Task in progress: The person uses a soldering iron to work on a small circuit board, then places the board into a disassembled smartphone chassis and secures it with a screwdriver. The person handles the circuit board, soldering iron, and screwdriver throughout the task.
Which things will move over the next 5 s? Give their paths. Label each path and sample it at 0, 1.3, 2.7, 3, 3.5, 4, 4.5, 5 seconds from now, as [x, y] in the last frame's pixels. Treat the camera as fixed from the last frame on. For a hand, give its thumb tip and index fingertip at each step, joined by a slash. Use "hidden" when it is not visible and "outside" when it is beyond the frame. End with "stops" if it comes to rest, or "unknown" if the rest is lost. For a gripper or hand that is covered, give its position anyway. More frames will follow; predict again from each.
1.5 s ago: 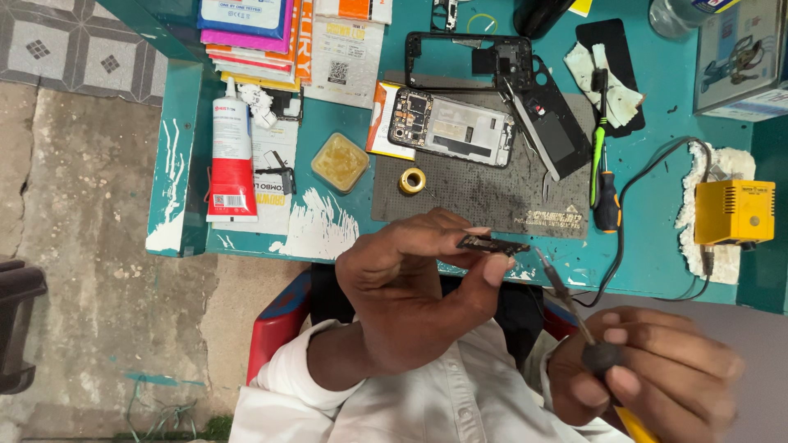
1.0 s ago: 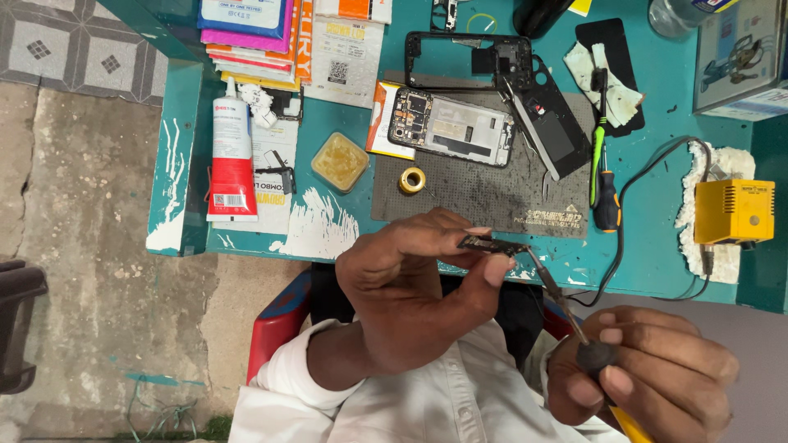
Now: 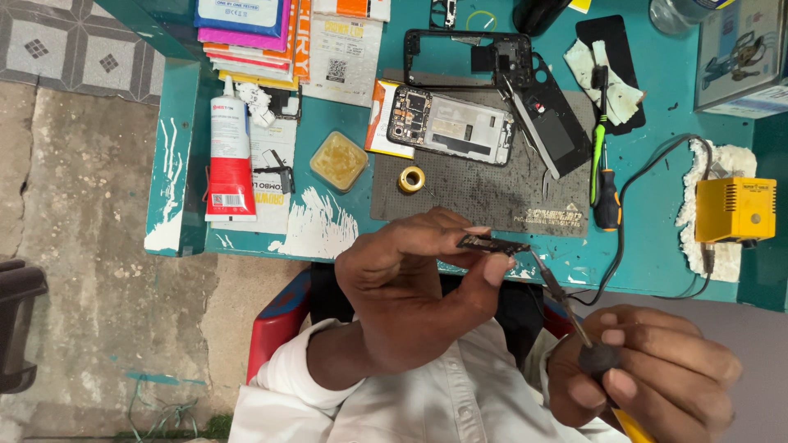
yellow-handled soldering iron: [597, 359] [593, 357] [592, 360] [662, 399] [698, 269] [693, 235] [704, 224] [756, 194]
small black circuit board: [492, 245] [490, 245] [490, 251] [493, 248] [478, 199] [439, 217] [436, 245] [440, 244]
left hand: [502, 268]/[467, 246] [501, 269]/[466, 246] [500, 273]/[467, 248] [499, 268]/[468, 247] [474, 222]/[456, 201] [438, 231]/[427, 217] [434, 257]/[427, 241] [438, 256]/[433, 244]
right hand: [585, 372]/[617, 366] [579, 368]/[614, 366] [576, 364]/[611, 366] [658, 416]/[692, 397] [733, 309]/[698, 271] [719, 267]/[693, 262] [735, 274]/[716, 272] [776, 245]/[756, 227]

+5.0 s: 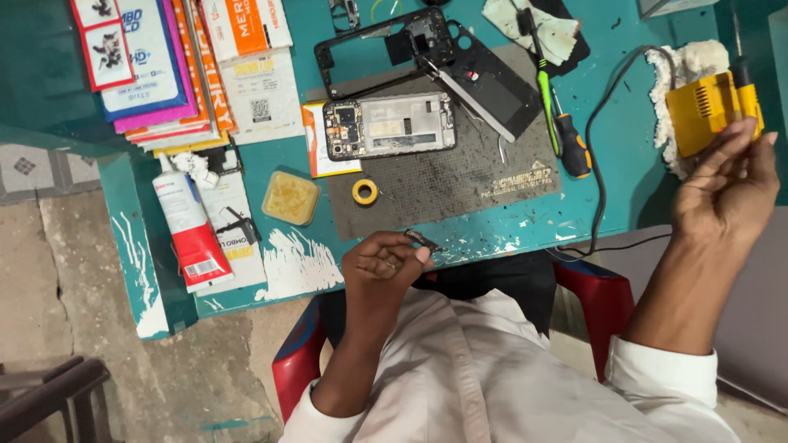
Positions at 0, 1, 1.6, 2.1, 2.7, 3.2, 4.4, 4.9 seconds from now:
yellow-handled soldering iron: [742, 79] [734, 64] [732, 61] hidden hidden hidden hidden hidden
small black circuit board: [422, 240] [428, 243] [427, 240] [422, 233] [422, 231] [423, 230] [464, 202] [489, 175]
left hand: [424, 252]/[415, 242] [429, 254]/[423, 245] [427, 251]/[419, 242] [423, 247]/[415, 234] [423, 245]/[415, 231] [425, 242]/[416, 229] [408, 223]/[398, 222] [389, 200]/[375, 179]
right hand: [780, 127]/[754, 113] [768, 120]/[747, 102] [754, 145]/[721, 125] [747, 162]/[711, 139] [726, 167]/[694, 173] [688, 172]/[663, 183] [468, 226]/[495, 161] [485, 196]/[525, 151]

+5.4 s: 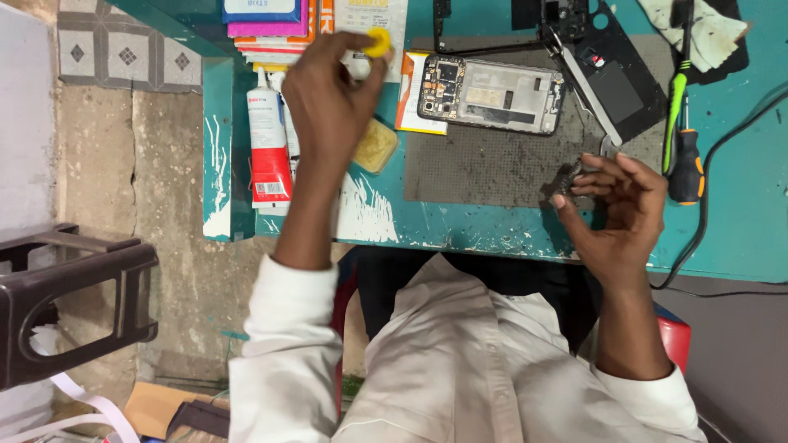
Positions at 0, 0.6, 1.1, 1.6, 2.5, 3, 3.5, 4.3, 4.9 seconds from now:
small black circuit board: [569, 181] [568, 177] [583, 178] [585, 175] [570, 185] [568, 180] [578, 184] [534, 176] [538, 172]
yellow solder wire spool: [377, 43] [364, 54] stops
open silver smartphone chassis: [490, 95] [496, 96] [492, 100] [484, 157] [474, 163] stops
left hand: [382, 65]/[370, 49] [459, 132]/[494, 63] [468, 144]/[511, 61] [461, 191]/[511, 101] [476, 225]/[444, 236] [480, 235]/[441, 248] [475, 230]/[441, 245] [483, 234]/[447, 243] [482, 214]/[492, 172]
right hand: [556, 200]/[619, 161] [557, 200]/[615, 156] [571, 196]/[629, 155] [586, 187]/[622, 160] [554, 196]/[608, 168] [555, 187]/[600, 163] [559, 191]/[607, 165] [531, 198]/[545, 152] [568, 207]/[609, 189]

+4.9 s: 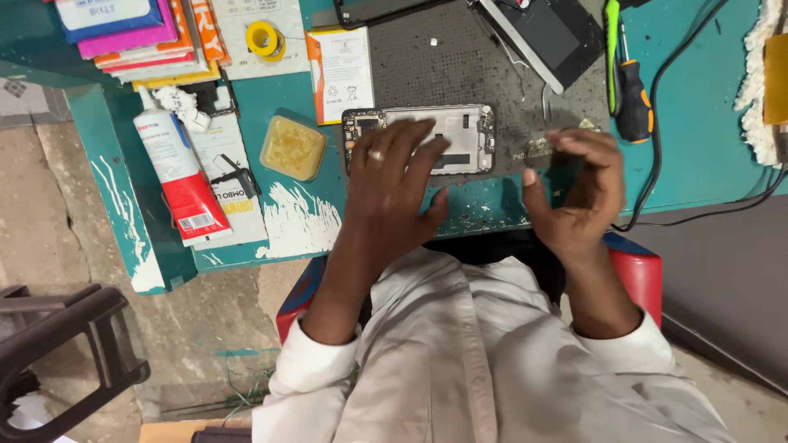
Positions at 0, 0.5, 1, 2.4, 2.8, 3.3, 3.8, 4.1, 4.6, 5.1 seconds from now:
small black circuit board: [488, 138] [493, 131] [487, 122] [490, 201] [488, 208] [487, 213] [491, 221] [489, 223] [497, 223] [500, 227]
open silver smartphone chassis: [419, 140] [427, 143] [453, 167] [480, 266] [478, 273] [480, 278] [482, 286] [481, 288] [489, 296] [485, 295]
left hand: [440, 193]/[439, 148] [443, 183]/[449, 96] [479, 197]/[446, 98] [468, 221]/[465, 191] [466, 228]/[456, 197] [463, 234]/[445, 199] [466, 243]/[462, 196] [464, 244]/[459, 198] [465, 251]/[467, 188] [468, 251]/[473, 190]
right hand: [527, 167]/[565, 141] [509, 156]/[528, 143] [490, 145]/[503, 117] [510, 206]/[523, 196] [507, 217]/[519, 203] [505, 226]/[518, 211] [515, 227]/[548, 199] [519, 229]/[540, 202] [493, 229]/[503, 204] [491, 233]/[503, 210]

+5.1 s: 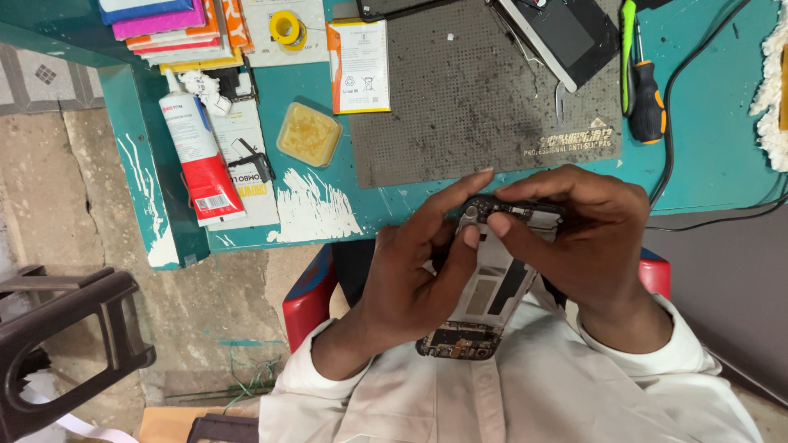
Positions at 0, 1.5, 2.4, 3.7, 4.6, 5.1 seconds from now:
small black circuit board: [505, 209] [502, 203] [500, 206] [496, 206] [488, 206] [486, 204]
left hand: [472, 232]/[480, 171] [477, 240]/[473, 171] [476, 239]/[470, 177] [472, 233]/[458, 233] [472, 225]/[456, 225] [470, 223]/[458, 220]
right hand: [496, 218]/[508, 195] [487, 226]/[508, 189] [488, 222]/[487, 207] [486, 226]/[495, 194] [504, 215]/[501, 189] [501, 214]/[499, 187]

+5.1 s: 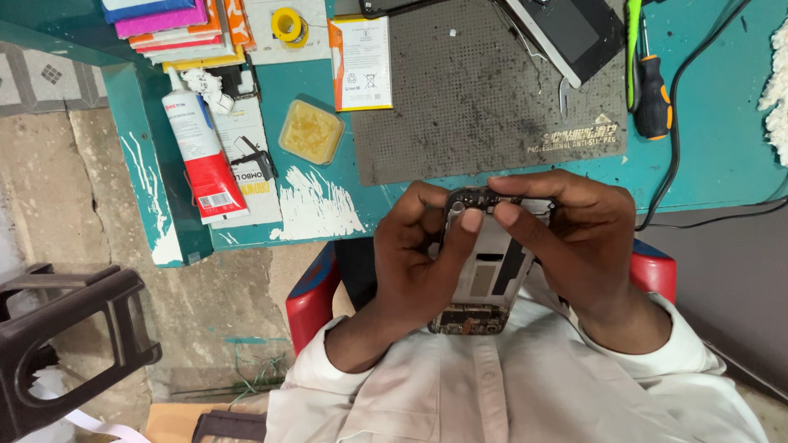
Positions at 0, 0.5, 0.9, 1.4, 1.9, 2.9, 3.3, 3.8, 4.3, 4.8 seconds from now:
small black circuit board: [489, 199] [488, 204] [480, 196] [476, 187] [478, 194] [533, 193] [574, 121] [496, 203] [498, 213] [468, 231]
open silver smartphone chassis: [486, 262] [487, 264] [482, 262] [481, 256] [481, 262] [503, 261] [450, 150] [376, 151] [381, 155] [398, 190]
left hand: [472, 219]/[460, 216] [471, 218]/[460, 222] [459, 213]/[448, 218] [458, 205]/[452, 198] [459, 216]/[461, 220] [499, 221]/[499, 213] [300, 264]/[392, 131] [438, 224]/[391, 161] [443, 232]/[401, 178] [434, 238]/[411, 195]
right hand: [504, 209]/[501, 182] [513, 204]/[517, 174] [517, 206]/[520, 166] [514, 202]/[525, 163] [518, 209]/[533, 173] [541, 187]/[543, 180] [574, 137]/[561, 139] [527, 203]/[523, 146] [511, 206]/[513, 166] [471, 217]/[468, 198]

